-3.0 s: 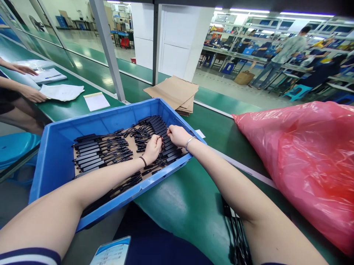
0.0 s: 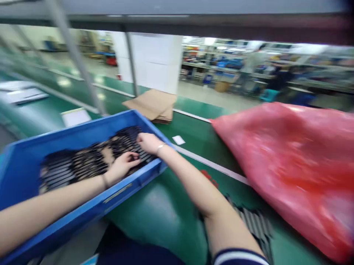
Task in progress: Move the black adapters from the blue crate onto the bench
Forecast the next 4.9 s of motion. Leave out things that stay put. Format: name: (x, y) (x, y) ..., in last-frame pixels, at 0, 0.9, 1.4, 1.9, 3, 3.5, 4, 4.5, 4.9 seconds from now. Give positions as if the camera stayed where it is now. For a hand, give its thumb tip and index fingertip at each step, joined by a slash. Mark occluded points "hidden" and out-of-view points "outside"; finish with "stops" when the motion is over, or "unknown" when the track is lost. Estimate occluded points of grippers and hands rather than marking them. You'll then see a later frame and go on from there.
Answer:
right hand: (143, 141)/(145, 140) (137, 158)/(138, 159) (138, 156)/(139, 157) (138, 153)/(139, 148) (135, 156)/(135, 154) stops

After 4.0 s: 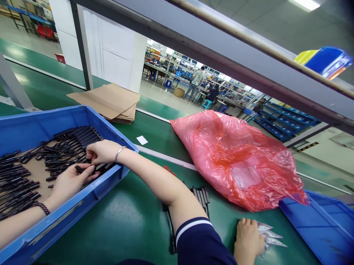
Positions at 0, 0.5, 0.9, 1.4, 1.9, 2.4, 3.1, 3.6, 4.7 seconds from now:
left hand: (97, 168)/(93, 167) (97, 170)/(93, 167) (96, 169)/(92, 166) (94, 167)/(92, 166) (95, 170)/(92, 168) (93, 171)/(88, 171) (91, 165)/(94, 163) (84, 170)/(88, 165) (87, 169)/(89, 168)
right hand: (94, 163)/(92, 160) (94, 163)/(93, 161) (93, 163)/(90, 161) (93, 165)/(92, 162) (97, 166)/(92, 161) (132, 136)/(133, 134) (159, 171)/(159, 173) (153, 158)/(153, 158) (86, 165)/(89, 165)

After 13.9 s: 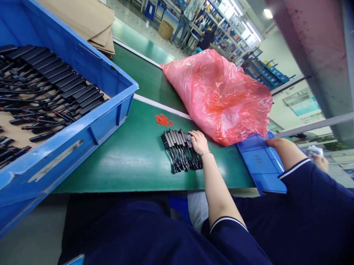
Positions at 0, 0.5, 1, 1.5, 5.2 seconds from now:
row of black cabled adapters: (181, 149) (196, 150) (247, 156) (270, 143) (260, 145)
bunch of black cabled adapters: (33, 65) (33, 65) (33, 65) (33, 65) (48, 75)
right hand: (191, 137)/(189, 132) (205, 131)/(200, 128) (191, 150)/(186, 135) (192, 147)/(190, 132) unknown

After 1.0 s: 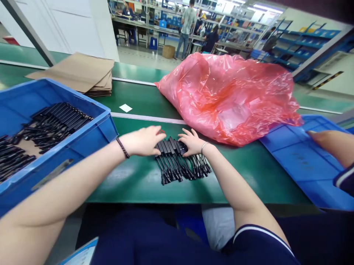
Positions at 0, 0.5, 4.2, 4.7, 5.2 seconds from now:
row of black cabled adapters: (180, 157) (196, 138) (149, 144) stops
bunch of black cabled adapters: (55, 117) (55, 117) (64, 119) (58, 123) (56, 123)
left hand: (159, 152)/(164, 135) (167, 160)/(164, 142) (72, 119)/(63, 104) (66, 124)/(59, 107) (66, 125)/(58, 106)

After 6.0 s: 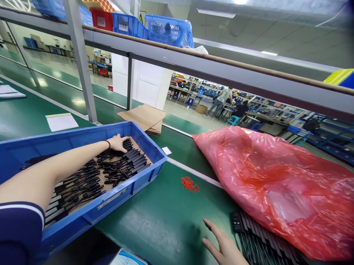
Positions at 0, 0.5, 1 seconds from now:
bunch of black cabled adapters: (122, 148) (118, 136) (190, 118)
left hand: (128, 152)/(129, 137) (126, 142)/(122, 123) (202, 149)/(198, 101)
right hand: (207, 239)/(204, 221) (212, 241)/(208, 221) (213, 221)/(225, 177)

